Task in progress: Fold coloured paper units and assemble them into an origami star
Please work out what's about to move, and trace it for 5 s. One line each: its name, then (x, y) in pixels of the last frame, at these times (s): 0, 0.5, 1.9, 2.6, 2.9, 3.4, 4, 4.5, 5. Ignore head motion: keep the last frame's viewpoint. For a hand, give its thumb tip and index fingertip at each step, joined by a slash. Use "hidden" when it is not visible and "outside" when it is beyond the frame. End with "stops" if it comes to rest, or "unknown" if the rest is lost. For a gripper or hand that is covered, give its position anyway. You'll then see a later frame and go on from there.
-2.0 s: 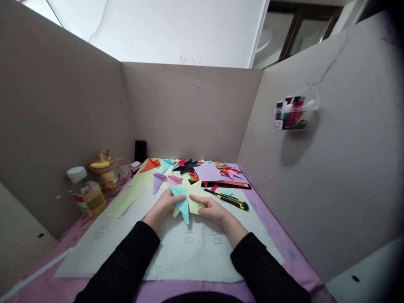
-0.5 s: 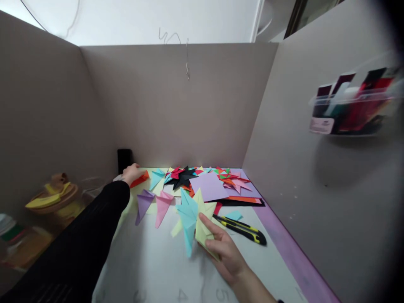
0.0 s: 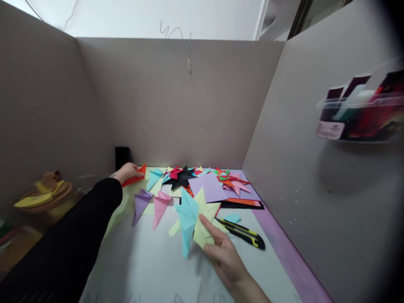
yellow and blue origami star assembly: (198, 216) (201, 212) (185, 227) (184, 226) (184, 227) (185, 227) (186, 226) (184, 229) (183, 231)
orange folded paper unit: (136, 176) (162, 232) (167, 250) (170, 246) (170, 247) (172, 243) (172, 244) (169, 250) (169, 256)
left hand: (145, 173)/(140, 169) (165, 221)/(165, 215) (165, 238)/(167, 230) (166, 234)/(162, 228) (165, 235)/(163, 227) (166, 234)/(164, 226) (165, 234)/(163, 230) (165, 237)/(166, 228) (162, 240)/(156, 230)
right hand: (203, 249)/(200, 217) (201, 252)/(200, 214) (196, 268)/(184, 233) (192, 269)/(183, 233) (189, 272)/(182, 233) (182, 265)/(184, 230) (184, 262)/(185, 229) (182, 271)/(183, 232) (180, 275)/(182, 234)

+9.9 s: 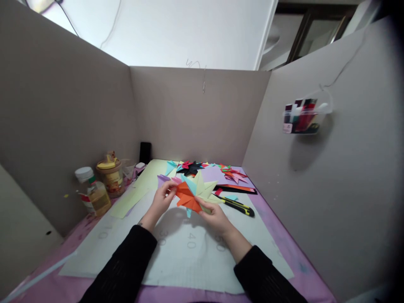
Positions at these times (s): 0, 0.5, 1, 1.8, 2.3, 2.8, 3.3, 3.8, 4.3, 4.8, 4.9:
left hand: (176, 188)/(178, 188) (181, 192)/(183, 185) (184, 199)/(183, 197) (178, 191)/(178, 196) (181, 191)/(180, 196) (183, 192)/(182, 197) (183, 190)/(181, 195) (181, 188)/(179, 191) (185, 192)/(184, 190) stops

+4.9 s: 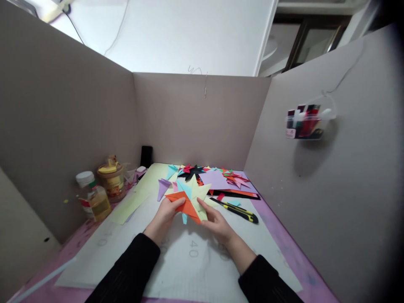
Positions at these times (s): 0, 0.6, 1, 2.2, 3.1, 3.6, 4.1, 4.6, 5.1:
yellow and blue origami star assembly: (194, 196) (193, 209) (195, 210) (197, 210) (219, 191) (220, 195) (219, 196) (215, 192) (207, 197)
orange folded paper unit: (185, 205) (181, 211) (184, 213) (186, 213) (211, 185) (211, 189) (210, 190) (205, 187) (196, 189)
light blue folded paper unit: (172, 170) (172, 170) (172, 170) (172, 170) (172, 170) (172, 170) (171, 158) (188, 195) (194, 208)
left hand: (186, 199)/(186, 197) (185, 204)/(185, 200) (189, 207)/(188, 205) (184, 197)/(182, 198) (178, 185)/(174, 183) unknown
right hand: (201, 222)/(197, 199) (211, 212)/(199, 207) (201, 224)/(191, 211) (198, 227)/(192, 209) (216, 203)/(217, 189) (214, 208)/(216, 195) (215, 208)/(215, 197) (213, 209)/(211, 191) (207, 217)/(202, 197)

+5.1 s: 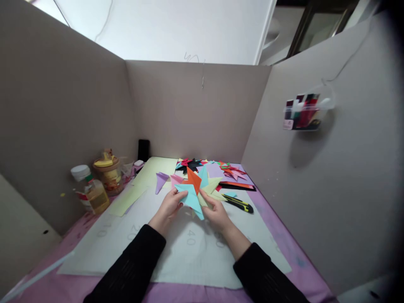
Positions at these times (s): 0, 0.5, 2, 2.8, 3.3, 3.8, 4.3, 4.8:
orange folded paper unit: (193, 180) (193, 181) (191, 178) (190, 179) (186, 185) stops
left hand: (188, 191)/(187, 188) (189, 192)/(186, 190) (187, 188)/(186, 187) (188, 189)/(181, 183) (182, 186)/(182, 176) (179, 182)/(176, 173) (184, 189)/(184, 187) (185, 191)/(185, 192)
right hand: (203, 207)/(198, 188) (205, 206)/(199, 189) (200, 209)/(196, 191) (197, 208)/(196, 190) (198, 211)/(192, 193) stops

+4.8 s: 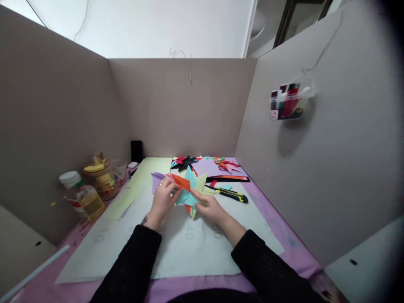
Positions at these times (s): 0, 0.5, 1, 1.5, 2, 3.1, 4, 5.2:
left hand: (180, 190)/(180, 190) (181, 189)/(181, 190) (180, 188)/(179, 189) (179, 186)/(171, 176) (178, 184)/(165, 172) (186, 190)/(183, 187) (178, 187)/(179, 186) (175, 187)/(172, 188)

